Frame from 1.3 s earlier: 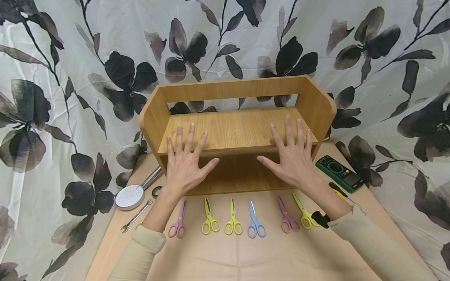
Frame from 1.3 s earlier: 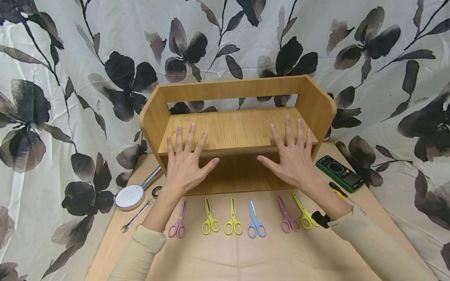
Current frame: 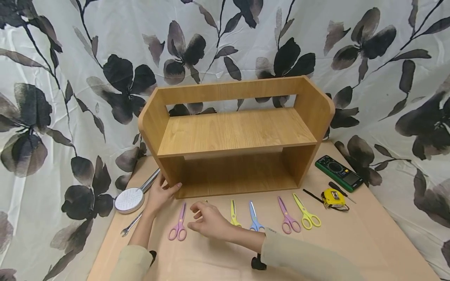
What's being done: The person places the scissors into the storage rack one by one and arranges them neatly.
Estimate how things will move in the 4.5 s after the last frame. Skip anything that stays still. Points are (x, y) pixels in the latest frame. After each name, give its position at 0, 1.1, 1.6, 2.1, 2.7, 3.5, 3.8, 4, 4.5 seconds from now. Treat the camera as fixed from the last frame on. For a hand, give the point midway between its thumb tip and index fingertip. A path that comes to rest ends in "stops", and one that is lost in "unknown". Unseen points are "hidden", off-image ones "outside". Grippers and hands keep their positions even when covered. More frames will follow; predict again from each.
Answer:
pink scissors: (179, 226) (179, 224) (178, 224) (180, 222) (183, 226) (182, 197) (177, 170) (175, 153) (170, 141)
right hand: (187, 220) (178, 234) (177, 233) (178, 233) (185, 236) (182, 209) (177, 181) (175, 163) (167, 147)

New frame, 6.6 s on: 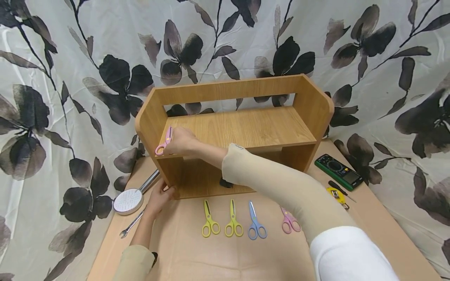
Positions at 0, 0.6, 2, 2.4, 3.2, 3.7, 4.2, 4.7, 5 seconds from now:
yellow scissors: (210, 221) (210, 221) (210, 222) (209, 222) (205, 224) (205, 224) (200, 220) (191, 193) (191, 165)
right hand: (166, 152) (187, 169) (212, 229) (213, 230) (208, 232) (206, 232) (202, 230) (194, 204) (192, 173)

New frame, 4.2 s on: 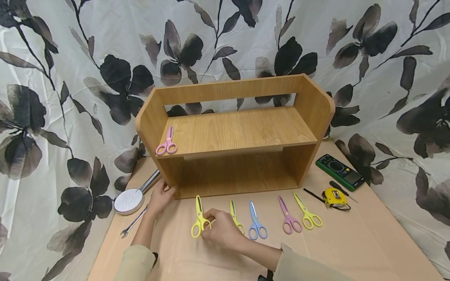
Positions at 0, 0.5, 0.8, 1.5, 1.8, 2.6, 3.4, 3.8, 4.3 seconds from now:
yellow scissors: (200, 219) (191, 192) (191, 163) (193, 138) stops
right hand: (202, 229) (194, 203) (192, 172) (194, 147) (194, 146) (198, 145) (201, 146) (213, 161) (228, 189)

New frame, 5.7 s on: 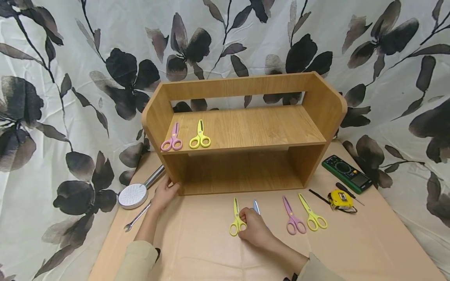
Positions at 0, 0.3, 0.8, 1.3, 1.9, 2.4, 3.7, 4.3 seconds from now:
yellow scissors: (238, 220) (237, 220) (236, 219) (236, 219) (231, 210) (229, 180) (227, 133) (227, 133)
right hand: (239, 229) (239, 228) (238, 227) (239, 226) (233, 220) (231, 190) (233, 137) (231, 141)

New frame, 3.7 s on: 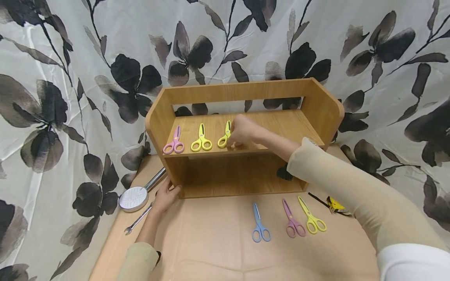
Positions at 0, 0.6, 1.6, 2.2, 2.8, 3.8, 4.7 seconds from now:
blue scissors: (259, 225) (259, 225) (259, 225) (259, 225) (259, 225) (270, 229) (268, 228)
right hand: (233, 140) (231, 143) (240, 149) (259, 186) (264, 229) (263, 236) (263, 237)

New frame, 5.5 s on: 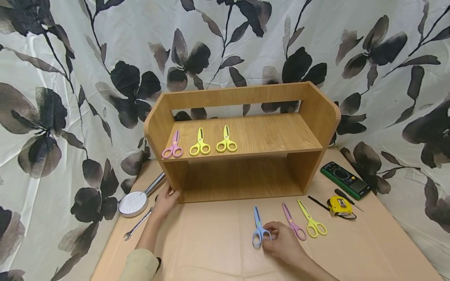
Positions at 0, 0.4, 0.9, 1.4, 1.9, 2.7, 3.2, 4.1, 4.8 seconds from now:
blue scissors: (260, 229) (260, 217) (259, 174) (252, 139) stops
right hand: (263, 239) (263, 226) (264, 186) (255, 145) (253, 140) (258, 143) (258, 144) (268, 161) (292, 214)

